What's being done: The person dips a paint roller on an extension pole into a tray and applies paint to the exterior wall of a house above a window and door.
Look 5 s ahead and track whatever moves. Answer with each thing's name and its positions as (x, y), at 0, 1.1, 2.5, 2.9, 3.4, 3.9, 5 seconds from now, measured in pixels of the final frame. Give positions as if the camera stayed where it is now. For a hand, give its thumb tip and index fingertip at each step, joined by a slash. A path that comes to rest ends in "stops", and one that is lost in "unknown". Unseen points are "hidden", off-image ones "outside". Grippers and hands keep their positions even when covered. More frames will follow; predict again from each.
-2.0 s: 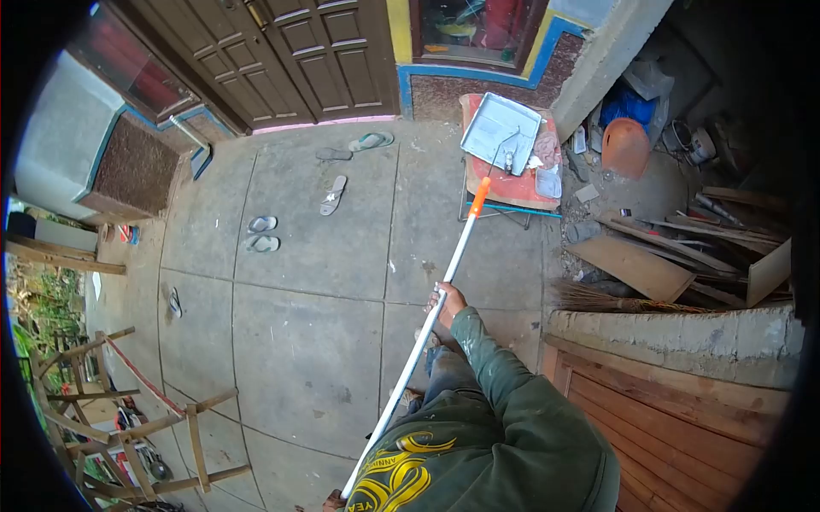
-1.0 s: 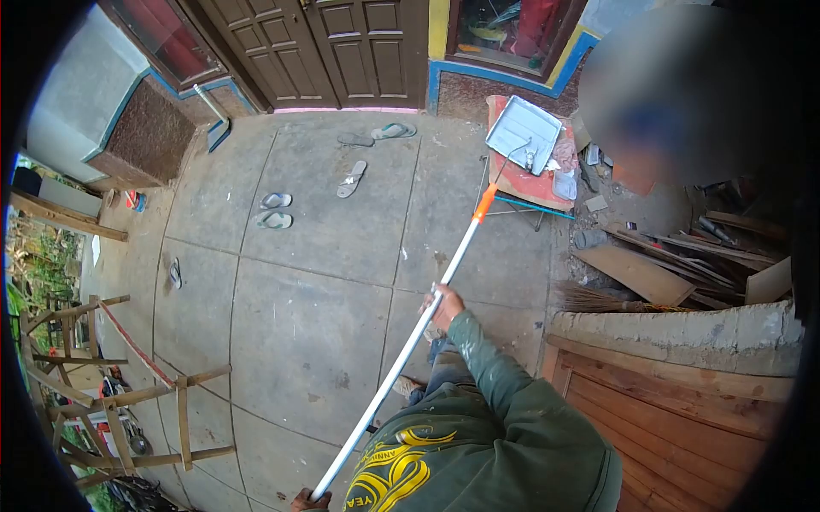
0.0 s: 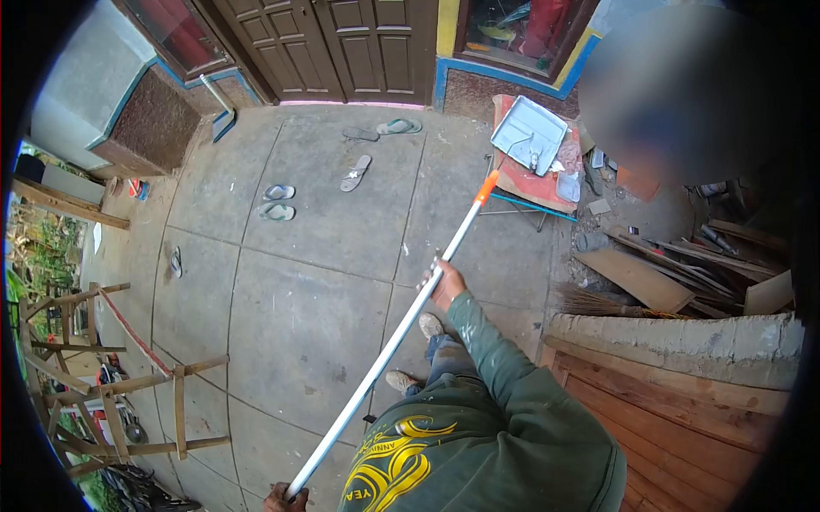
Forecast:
paint roller on white extension pole: (411, 316) (393, 324) (384, 344) (398, 330) (393, 329) (387, 338) (381, 356)
left hand: (306, 491)/(296, 490) (283, 488)/(276, 486) outside/(256, 511) (290, 503)/(280, 495) (293, 492)/(278, 486) (277, 502)/(266, 495) outside/(271, 511)
right hand: (437, 259)/(433, 266) (421, 265)/(416, 276) (412, 288)/(405, 301) (442, 249)/(433, 262) (444, 236)/(439, 250) (429, 260)/(424, 273) (411, 297)/(406, 308)

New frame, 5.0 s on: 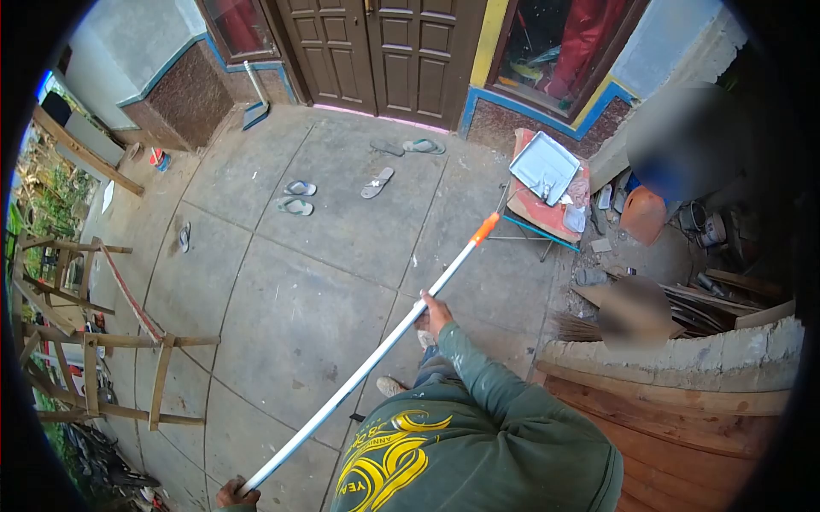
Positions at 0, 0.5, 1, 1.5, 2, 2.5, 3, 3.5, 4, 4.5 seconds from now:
paint roller on white extension pole: (392, 338) (405, 308) (431, 243) outside hidden hidden hidden hidden hidden hidden

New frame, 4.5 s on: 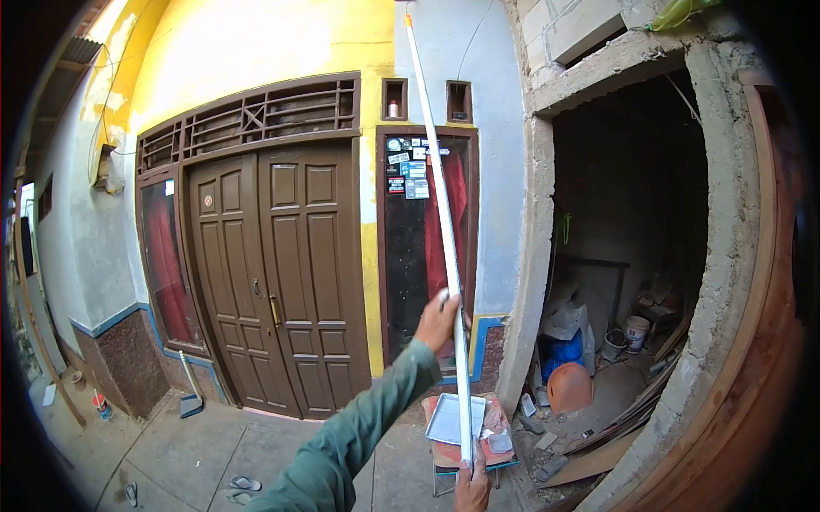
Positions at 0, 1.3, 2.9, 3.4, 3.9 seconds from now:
paint roller on white extension pole: (446, 224) (435, 244) hidden hidden hidden
left hand: (456, 295)/(463, 302) (446, 421)/(443, 409) unknown

